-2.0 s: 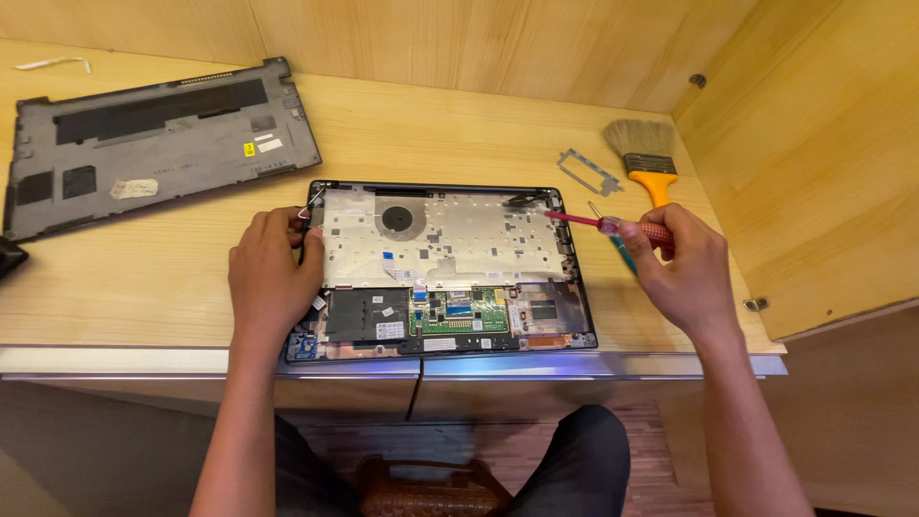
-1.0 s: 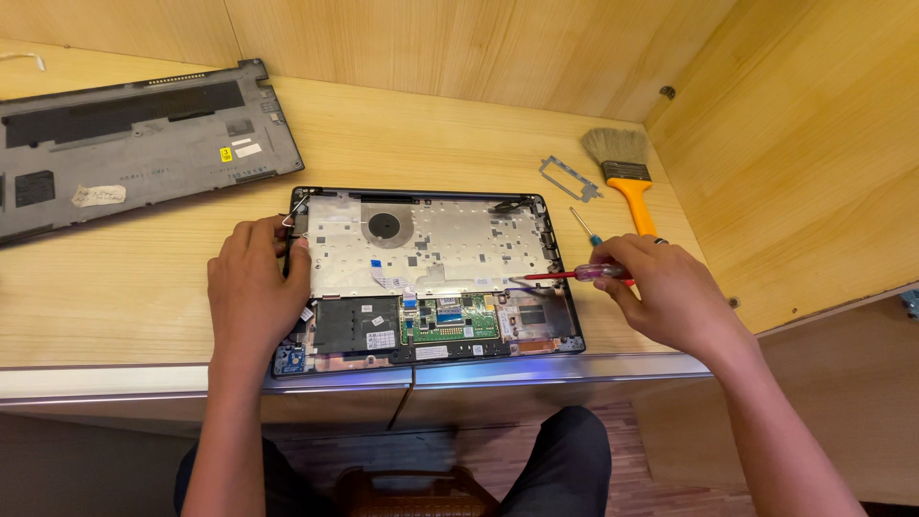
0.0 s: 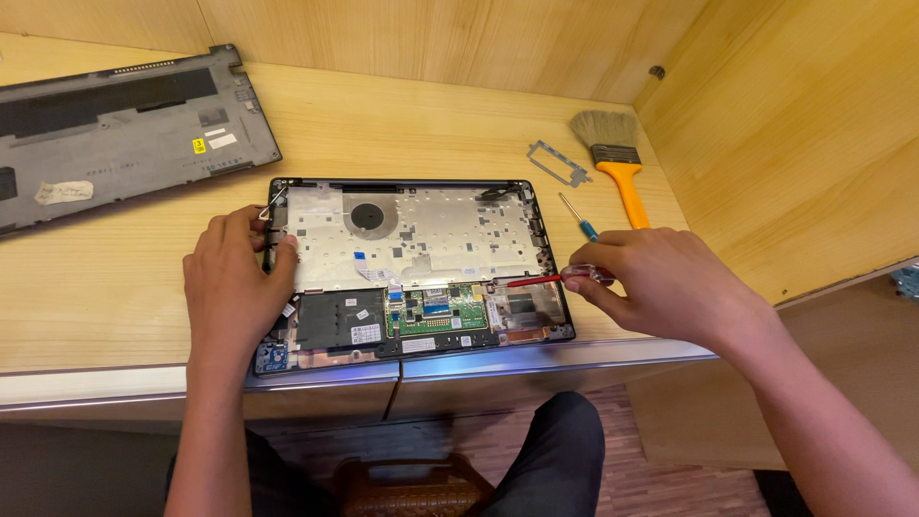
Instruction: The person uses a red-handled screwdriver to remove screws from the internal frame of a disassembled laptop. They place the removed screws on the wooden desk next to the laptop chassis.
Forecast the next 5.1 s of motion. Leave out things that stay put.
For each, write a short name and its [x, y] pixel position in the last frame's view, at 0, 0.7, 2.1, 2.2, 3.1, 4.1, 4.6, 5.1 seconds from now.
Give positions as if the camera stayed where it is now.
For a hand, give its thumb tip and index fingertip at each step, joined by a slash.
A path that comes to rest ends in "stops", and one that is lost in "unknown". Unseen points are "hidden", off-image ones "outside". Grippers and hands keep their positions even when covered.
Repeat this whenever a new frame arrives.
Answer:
red-handled screwdriver: [572, 274] [559, 258] [527, 251] [522, 254] [493, 253] [499, 259] [503, 264] [494, 273]
left hand: [287, 244]/[261, 216] [447, 304]/[469, 283] [449, 309]/[474, 292] [449, 309]/[473, 292] [445, 303]/[464, 283] [451, 301]/[467, 288] stops
right hand: [574, 281]/[575, 273] [551, 267]/[571, 265] [538, 252]/[559, 255] [543, 255]/[570, 263] [504, 218]/[517, 231] [529, 228]/[535, 251] [505, 285]/[546, 253] [496, 262]/[548, 264]

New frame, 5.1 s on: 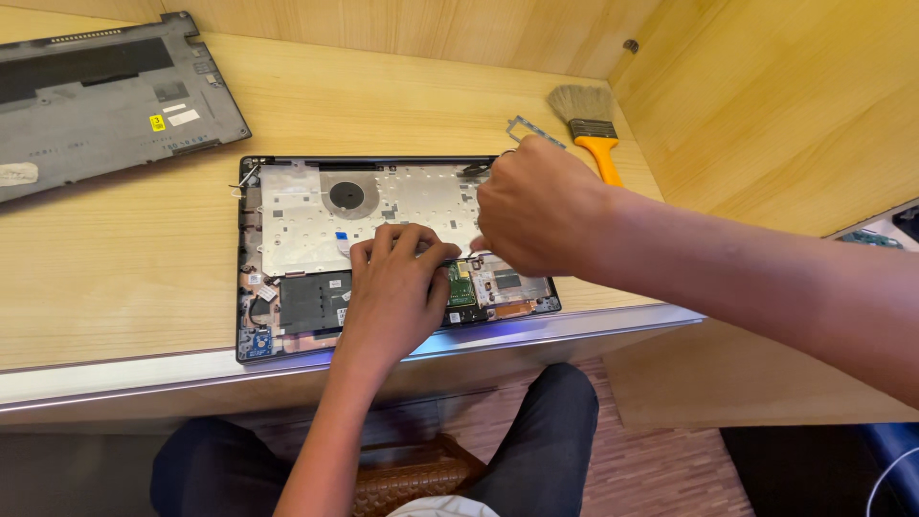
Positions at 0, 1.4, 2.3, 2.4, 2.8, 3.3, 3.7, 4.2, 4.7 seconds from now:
red-handled screwdriver: [480, 246] [483, 244] [569, 237] [568, 251] [560, 235] [527, 240] [498, 231] [493, 226] [459, 229]
left hand: [438, 275]/[453, 263] [460, 261]/[466, 255] [360, 125]/[348, 137] [358, 116]/[346, 123] [329, 109]/[330, 109] [426, 269]/[431, 253] [422, 277]/[431, 263] stops
right hand: [481, 235]/[534, 234] [508, 228]/[531, 229] [576, 247]/[597, 244] [576, 260]/[589, 255] [574, 249]/[577, 238] [529, 243]/[547, 236] [492, 233]/[521, 226] [489, 228]/[521, 225] [490, 217]/[510, 221]

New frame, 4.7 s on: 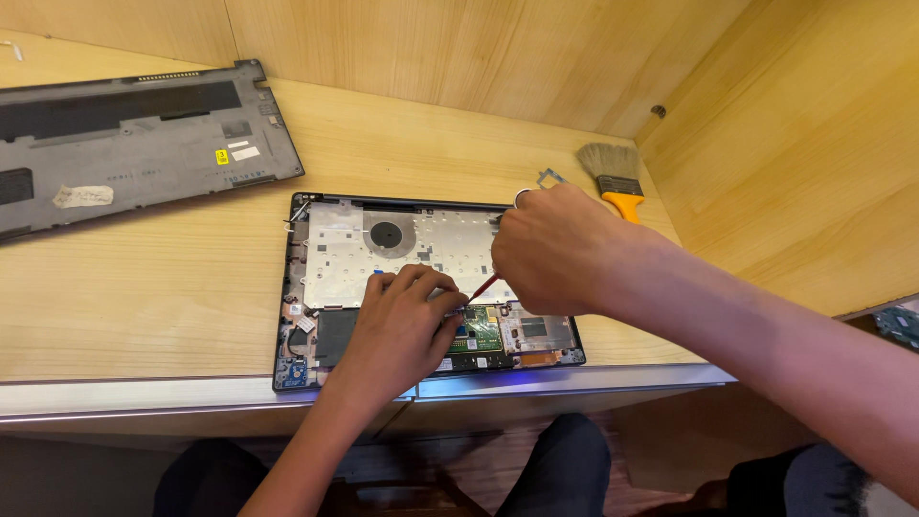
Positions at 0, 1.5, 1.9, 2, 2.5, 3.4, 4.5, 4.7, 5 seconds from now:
left hand: [451, 319]/[459, 309] [453, 320]/[456, 309] [454, 318]/[456, 304] [454, 319]/[460, 301] [453, 319]/[457, 302] [450, 321]/[463, 304] [456, 304]/[457, 309] [474, 296]/[482, 303] [492, 292]/[491, 290]
right hand: [525, 268]/[544, 274] [499, 271]/[534, 270] [516, 266]/[518, 263] [506, 269]/[500, 280] [530, 276]/[531, 289] [496, 280]/[485, 293] [465, 291]/[473, 292] [472, 284]/[509, 237] [489, 254]/[529, 255]

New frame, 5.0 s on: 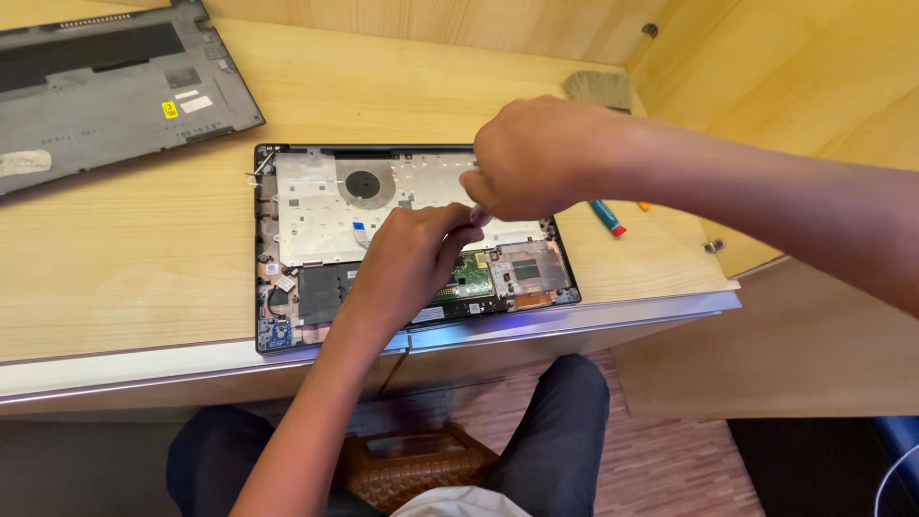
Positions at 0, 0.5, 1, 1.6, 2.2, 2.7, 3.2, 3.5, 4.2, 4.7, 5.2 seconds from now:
red-handled screwdriver: [480, 215] [472, 214] [465, 212] [462, 196] [497, 189] [572, 187] [581, 178] [573, 246] [531, 226] [488, 216] [480, 212]
left hand: [477, 233]/[476, 231] [473, 225]/[488, 237] [486, 228]/[466, 212] [480, 215]/[490, 187] [477, 228]/[472, 197] [471, 237]/[474, 233] [386, 157]/[384, 152] [341, 102]/[340, 105] [342, 199]/[344, 199] [405, 298]/[408, 261] [405, 295]/[410, 260]
right hand: [470, 190]/[513, 191] [502, 184]/[497, 190] [469, 218]/[490, 172] [454, 186]/[471, 165] [502, 168]/[508, 152] [601, 163]/[606, 137] [636, 171]/[641, 152] [622, 252]/[629, 237] [586, 230]/[550, 218] [493, 217]/[501, 202] [485, 214]/[491, 197]

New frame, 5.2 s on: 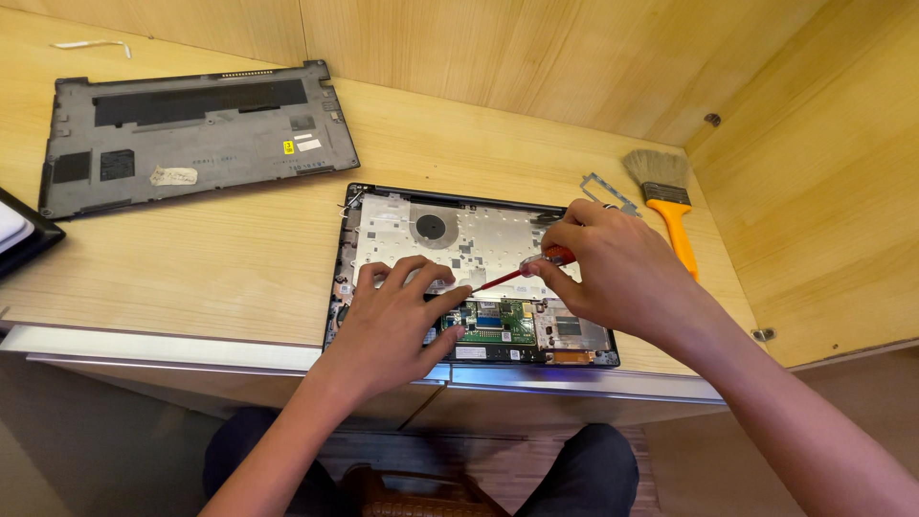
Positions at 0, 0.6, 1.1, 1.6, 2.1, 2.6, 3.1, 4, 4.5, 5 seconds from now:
red-handled screwdriver: [534, 266] [515, 265] [501, 265] [498, 266] [484, 279] [485, 280] [479, 278] [476, 285] [486, 279] [565, 251]
left hand: [456, 329]/[464, 298] [454, 331]/[461, 301] [454, 330]/[460, 301] [461, 327]/[457, 296] [453, 325]/[455, 296] [455, 323]/[453, 299] [453, 321]/[453, 297] [455, 320]/[455, 292] [459, 309]/[460, 291] [496, 283]/[492, 283]
right hand: [539, 268]/[546, 254] [523, 268]/[538, 261] [516, 253]/[551, 252] [512, 253]/[531, 249] [479, 280]/[543, 272] [527, 255]/[546, 284] [515, 248]/[531, 277] [515, 274]/[495, 250] [519, 252]/[525, 263] [561, 249]/[606, 232]

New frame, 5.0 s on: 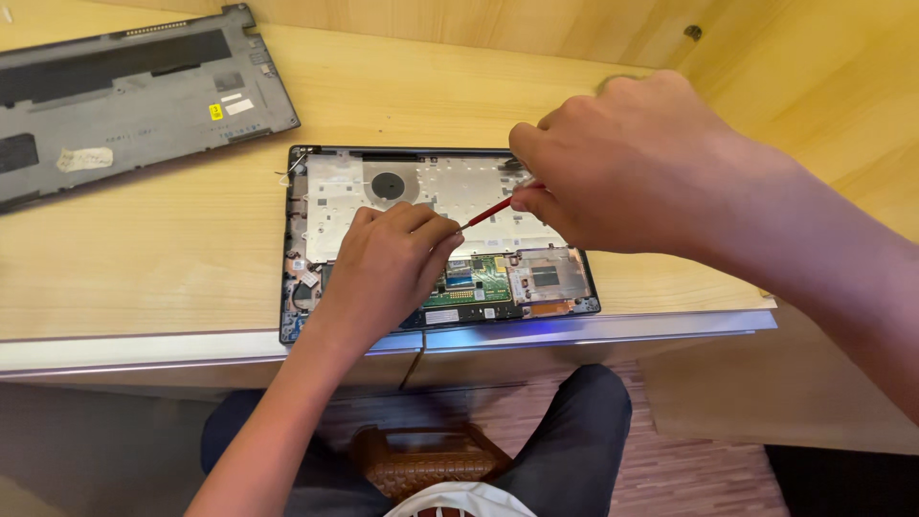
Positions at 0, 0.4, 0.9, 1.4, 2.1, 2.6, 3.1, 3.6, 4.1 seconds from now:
red-handled screwdriver: [523, 195] [591, 191] [616, 227] [675, 212] [525, 205] [493, 203] [505, 212] [510, 221] [526, 225]
left hand: [455, 239]/[452, 240] [518, 230]/[485, 229] [416, 106]/[402, 113] [402, 99]/[381, 105] [348, 245]/[364, 216] [325, 177]/[319, 132] [326, 169]/[320, 173] [333, 238]/[326, 240] [328, 240]/[330, 237]
right hand: [516, 193]/[566, 169] [581, 196]/[619, 183] [608, 225]/[630, 228] [674, 218]/[668, 237] [514, 208]/[549, 204] [480, 207]/[521, 200] [494, 215]/[538, 212] [502, 225]/[539, 218] [523, 229]/[560, 227]

